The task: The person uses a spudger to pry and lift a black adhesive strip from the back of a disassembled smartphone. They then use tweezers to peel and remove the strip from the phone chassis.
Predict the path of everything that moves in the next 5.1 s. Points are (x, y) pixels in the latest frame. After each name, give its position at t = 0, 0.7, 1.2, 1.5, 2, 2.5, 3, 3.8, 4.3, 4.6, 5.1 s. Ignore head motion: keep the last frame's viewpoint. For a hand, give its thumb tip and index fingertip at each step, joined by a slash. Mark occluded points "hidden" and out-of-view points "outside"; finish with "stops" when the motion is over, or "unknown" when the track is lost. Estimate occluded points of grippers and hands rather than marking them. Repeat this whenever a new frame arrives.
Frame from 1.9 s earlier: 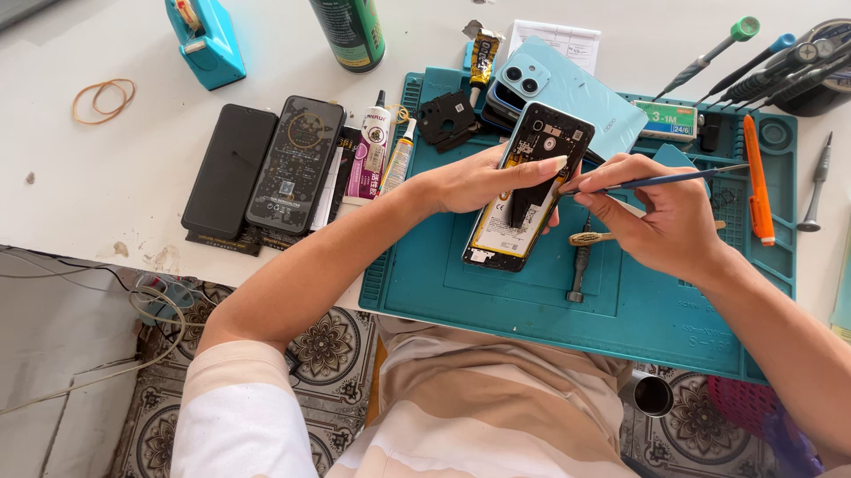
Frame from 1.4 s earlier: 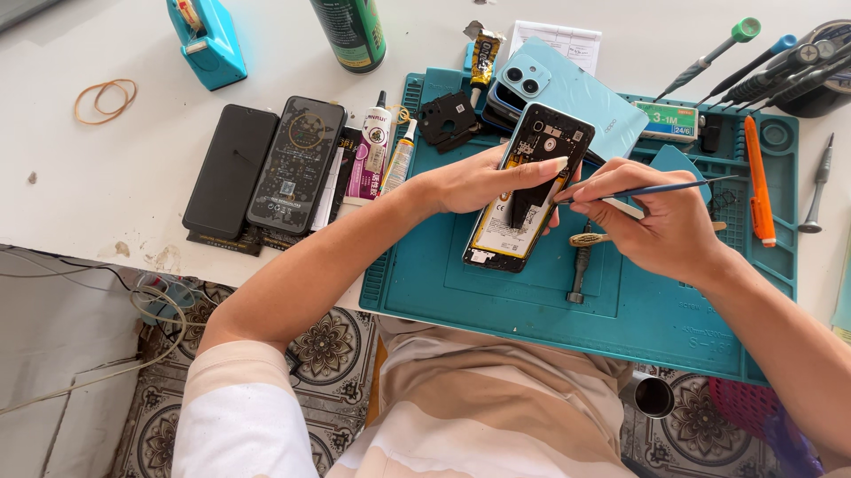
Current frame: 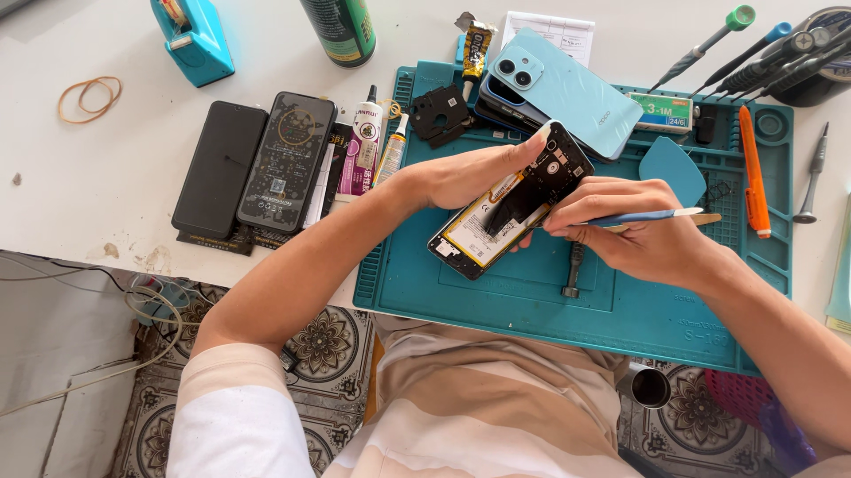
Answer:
blue-handled metal spudger: (628, 218) (624, 217) (626, 215) (615, 214) (614, 222) (611, 211) (605, 208) (605, 208) (600, 212) (607, 206) (603, 212)
left hand: (538, 135)/(550, 206) (537, 141)/(539, 215) (541, 151)/(533, 222) (542, 150)/(535, 222) (545, 153)/(531, 213) (551, 151)/(559, 178) (550, 150)/(557, 179) (546, 150)/(560, 183) (545, 152)/(553, 177) (545, 153)/(559, 186) (554, 151)/(561, 181)

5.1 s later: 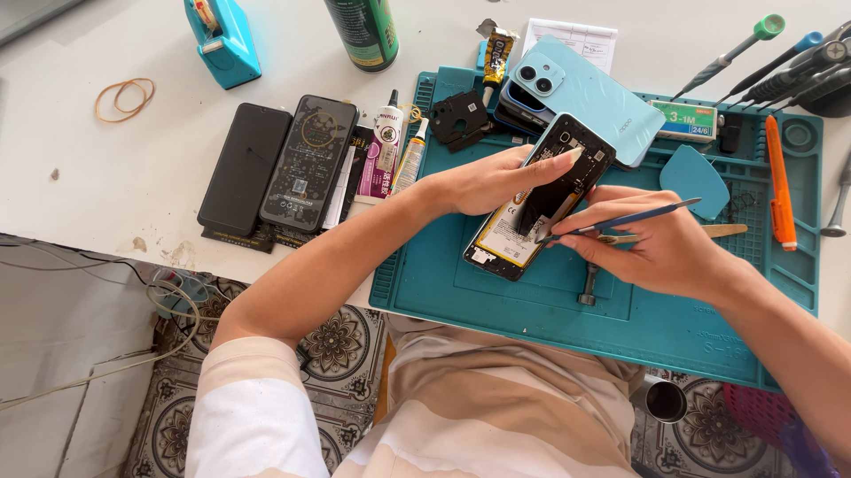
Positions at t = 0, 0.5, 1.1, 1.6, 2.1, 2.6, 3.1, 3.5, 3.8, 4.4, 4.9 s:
opened smartphone with exposed battery: (540, 197) (540, 196) (540, 197) (540, 197) (540, 196) (544, 183) (545, 160) (539, 169) stops
blue-handled metal spudger: (621, 220) (624, 215) (624, 216) (624, 217) (624, 217) (640, 204) (662, 178) (640, 191) (641, 188) (641, 181) (641, 174)
left hand: (573, 158)/(578, 188) (570, 158)/(574, 190) (569, 160)/(574, 192) (568, 164)/(572, 195) (571, 166)/(572, 194) (566, 161)/(591, 169) (567, 154)/(601, 130) (537, 222)/(596, 142) (529, 224)/(593, 151) stops
right hand: (574, 247)/(558, 231) (574, 242)/(558, 226) (574, 244)/(559, 227) (573, 245)/(558, 227) (574, 245)/(559, 226) (584, 232)/(575, 214) (599, 199)/(599, 187) (582, 210)/(580, 197) (584, 206)/(584, 199) (581, 203)/(576, 199) (587, 195)/(577, 194)

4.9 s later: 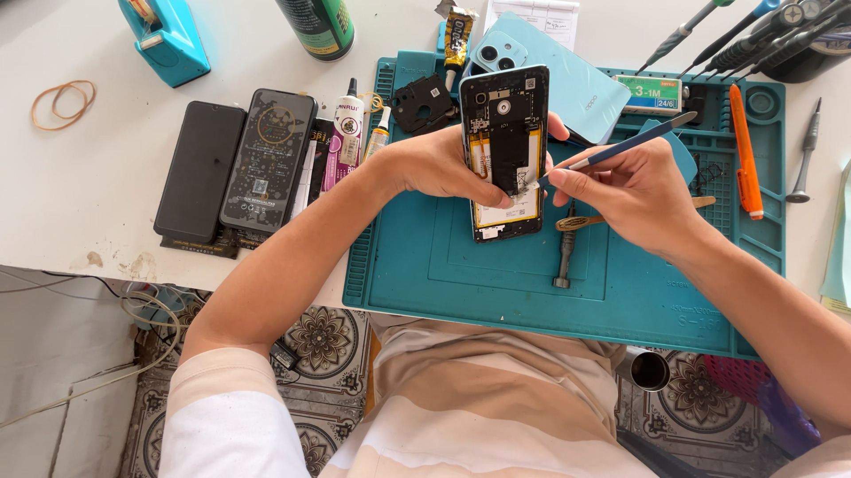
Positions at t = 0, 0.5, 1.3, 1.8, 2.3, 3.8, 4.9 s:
left hand: (507, 210)/(561, 136) (507, 210)/(563, 137) (509, 209)/(560, 139) (509, 209)/(561, 139) (506, 209)/(563, 138) (516, 201)/(556, 145) (520, 194)/(557, 146)
right hand: (559, 176)/(550, 176) (562, 179)/(553, 178) (563, 168)/(555, 172) (570, 166)/(560, 162) (561, 176)/(555, 171) (566, 169)/(559, 166) (570, 159)/(557, 162)

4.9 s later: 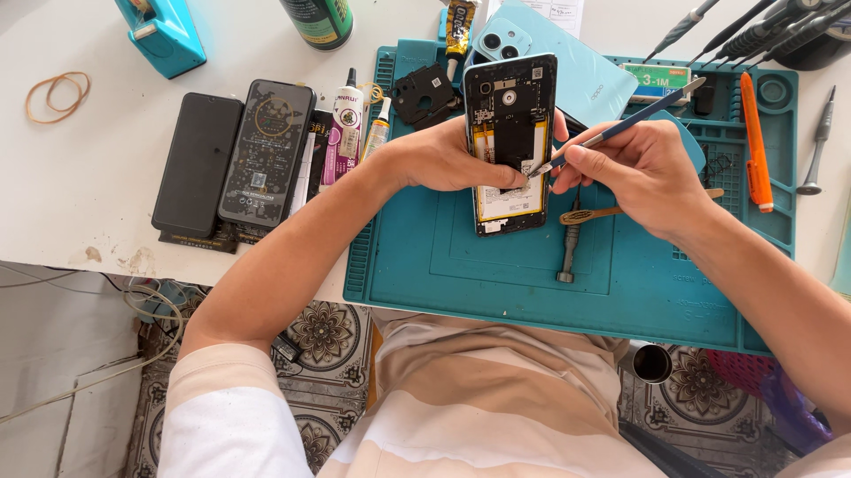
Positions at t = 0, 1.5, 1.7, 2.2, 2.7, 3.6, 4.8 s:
blue-handled metal spudger: (617, 129) (634, 128) (627, 132) (618, 128) (620, 130) (615, 129) (650, 133)
left hand: (523, 188)/(562, 138) (524, 189)/(560, 138) (523, 189)/(561, 137) (525, 188)/(562, 139) (522, 189)/(558, 139) (515, 187)/(550, 136) (507, 200)/(556, 137)
right hand: (575, 151)/(561, 154) (579, 153)/(571, 153) (573, 155)/(563, 153) (574, 153)/(560, 156) (571, 156)/(559, 158) (564, 158)/(553, 155) (593, 164)/(579, 157)

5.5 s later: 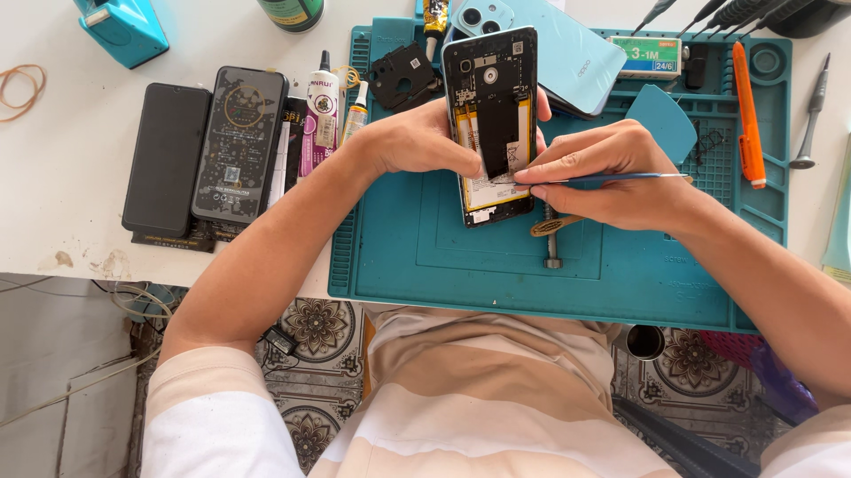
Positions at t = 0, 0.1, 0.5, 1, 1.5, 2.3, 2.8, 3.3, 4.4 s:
blue-handled metal spudger: (605, 178) (605, 177) (596, 162) (595, 156) (612, 152) (642, 119) (658, 97) (647, 117) (615, 164)
left hand: (479, 176)/(543, 116) (475, 175)/(541, 114) (482, 182)/(542, 114) (498, 179)/(541, 115) (496, 177)/(542, 113) (512, 179)/(548, 121) stops
right hand: (545, 195)/(521, 178) (545, 195)/(522, 177) (541, 180)/(524, 161) (544, 175)/(525, 159) (552, 174)/(544, 164) (552, 127)/(544, 118) (559, 94)/(556, 103) (557, 115)/(543, 101) (550, 147)/(543, 131)

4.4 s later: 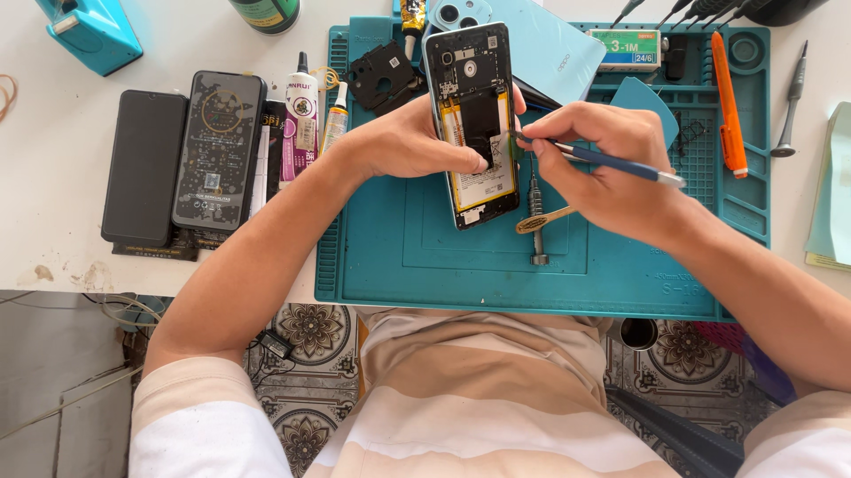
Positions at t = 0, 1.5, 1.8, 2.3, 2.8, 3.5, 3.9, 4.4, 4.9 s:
blue-handled metal spudger: (598, 158) (573, 214) (572, 204) (581, 196) (584, 189) stops
left hand: (493, 172)/(534, 108) (489, 175)/(533, 106) (493, 173)/(535, 105) (491, 176)/(534, 109) (495, 178)/(539, 106) (494, 181)/(537, 107) (478, 190)/(526, 115) stops
right hand: (534, 143)/(526, 127) (522, 180)/(538, 174) (524, 168)/(538, 161) (526, 154)/(539, 151) (530, 151)/(537, 144) (531, 150)/(535, 142) (527, 146)/(528, 135) stops

